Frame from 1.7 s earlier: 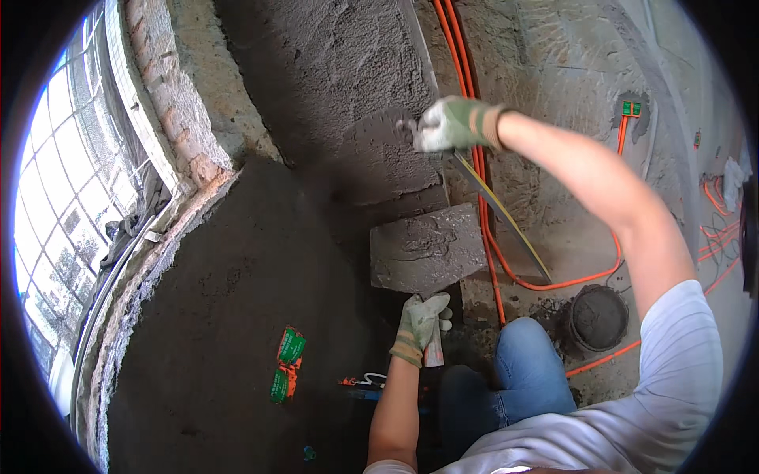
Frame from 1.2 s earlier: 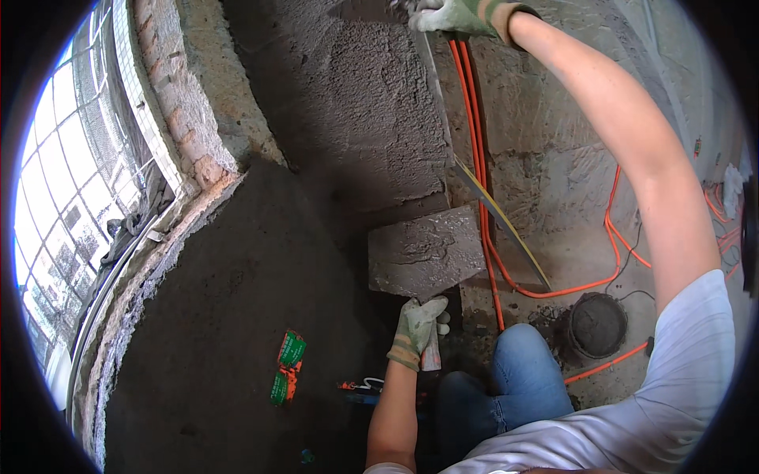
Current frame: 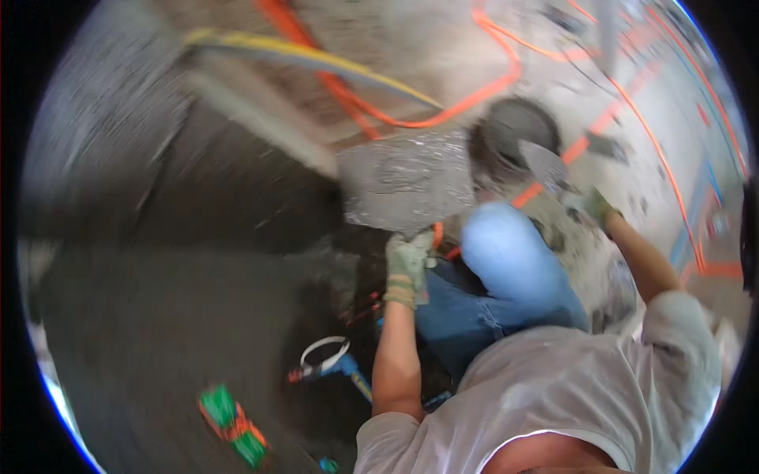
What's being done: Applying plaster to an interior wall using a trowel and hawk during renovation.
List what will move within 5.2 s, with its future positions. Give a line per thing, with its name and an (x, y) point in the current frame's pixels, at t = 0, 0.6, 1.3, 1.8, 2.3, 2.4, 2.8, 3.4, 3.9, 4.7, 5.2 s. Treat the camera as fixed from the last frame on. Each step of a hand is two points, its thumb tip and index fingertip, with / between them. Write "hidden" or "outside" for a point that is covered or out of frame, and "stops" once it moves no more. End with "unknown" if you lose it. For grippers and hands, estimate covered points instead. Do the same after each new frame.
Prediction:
mortar-covered plastering hawk: (406, 182) (472, 185) (474, 192) (489, 161) (492, 129) (467, 121) (328, 77) hidden hidden hidden hidden
leaf-shaped trowel with wooden handle: (548, 169) (528, 165) (508, 162) (511, 138) (557, 120) (590, 70) hidden hidden hidden hidden hidden
left hand: (430, 230)/(424, 232) (455, 213)/(450, 214) (457, 220)/(452, 224) (485, 196)/(478, 201) (523, 188)/(512, 194) (532, 200)/(512, 208) (543, 274)/(486, 275) unknown
right hand: (561, 198)/(561, 198) (561, 138)/(562, 137) (518, 176)/(525, 180) (525, 164)/(531, 163) (580, 146)/(578, 143) (646, 143)/(627, 115) unknown

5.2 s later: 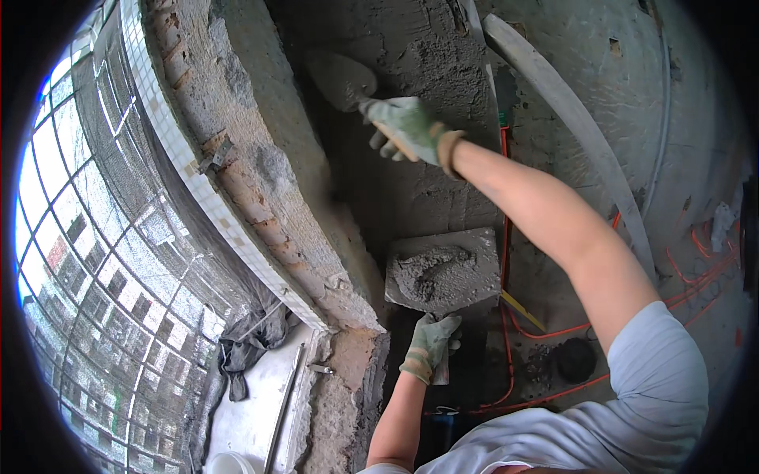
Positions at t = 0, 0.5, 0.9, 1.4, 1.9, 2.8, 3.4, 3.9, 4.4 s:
mortar-covered plastering hawk: (442, 273) (429, 277) (438, 275) (430, 279) (454, 285) (482, 277) (481, 271) (461, 278) (464, 262)
leaf-shaped trowel with wooden handle: (345, 82) (363, 69) (391, 61) (490, 135) (445, 247) (457, 18) outside (499, 22) (483, 180)
left hand: (460, 317)/(454, 318) (445, 322)/(439, 322) (454, 319)/(448, 318) (447, 323)/(442, 323) (472, 329)/(466, 326) (495, 328)/(490, 327) (495, 321)/(489, 321) (477, 328)/(471, 329) (483, 314)/(479, 315)
right hand: (368, 108)/(370, 123) (403, 79)/(414, 89) (436, 74)/(453, 81) (524, 169)/(519, 161) (492, 275)/(498, 262) (503, 39)/(504, 51) (509, 15)/(519, 32) (551, 49)/(566, 47) (538, 171)/(541, 166)

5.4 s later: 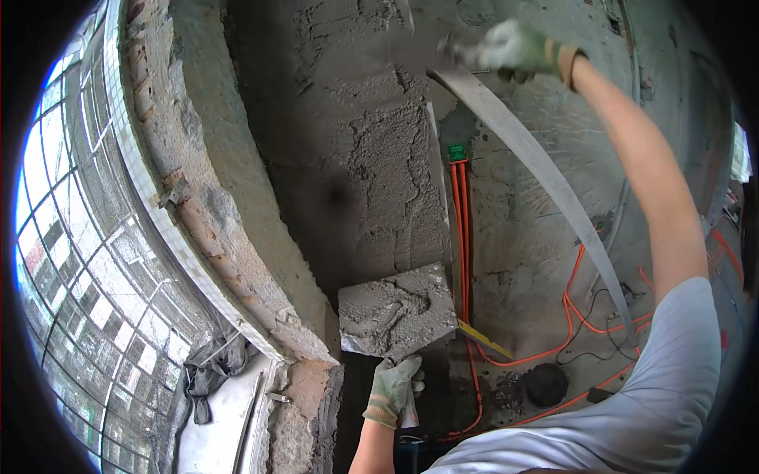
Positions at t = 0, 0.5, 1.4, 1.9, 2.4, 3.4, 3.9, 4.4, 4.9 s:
mortar-covered plastering hawk: (397, 313) (417, 317) (382, 326) (378, 315) (395, 339) (383, 349) (386, 349) stops
leaf-shaped trowel with wooden handle: (415, 50) (471, 91) (420, 328) (396, 289) (262, 111) (300, 125) (327, 234) (312, 213) (337, 109)
left hand: (420, 360)/(416, 360) (440, 360)/(436, 361) (409, 367)/(407, 367) (396, 360)/(394, 361) (415, 382)/(413, 381) (403, 391)/(403, 387) (406, 389)/(406, 388) (411, 386)/(411, 386) (407, 391)/(406, 387)
right hand: (467, 57)/(496, 67) (480, 112)/(487, 104) (461, 326)/(460, 310) (437, 306)/(438, 287) (289, 172)/(296, 165) (310, 163)/(320, 173) (347, 253)/(362, 257) (332, 232)/(349, 241) (374, 145)/(394, 140)

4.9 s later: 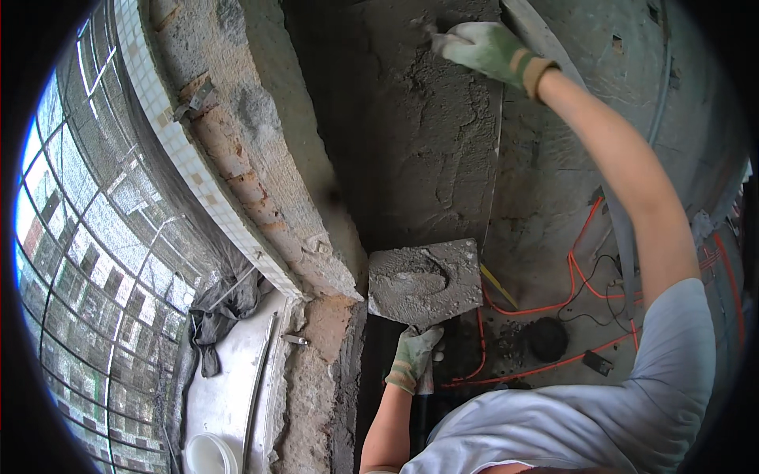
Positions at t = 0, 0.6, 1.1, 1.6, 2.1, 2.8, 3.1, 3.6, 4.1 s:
mortar-covered plastering hawk: (425, 283) (432, 261) (416, 251) (417, 245) (416, 224) (426, 225) (409, 265) (425, 248) (426, 248)
leaf-shaped trowel with wooden handle: (401, 21) (452, 5) (454, 275) (461, 256) (460, 230) outside outside (359, 7) (409, 25)
left hand: (442, 331)/(439, 327) (447, 313)/(446, 309) (438, 302)/(435, 305) (432, 304)/(429, 299) (435, 281)/(430, 283) (445, 286)/(441, 286) (428, 316)/(425, 316) (441, 304)/(438, 305) (441, 305)/(438, 305)
right hand: (442, 62)/(458, 63) (497, 26)/(504, 18) (496, 281)/(495, 263) (504, 262)/(502, 239) (507, 242)/(507, 226) outside outside/(480, 3) (385, 16)/(404, 31) (455, 32)/(459, 41)

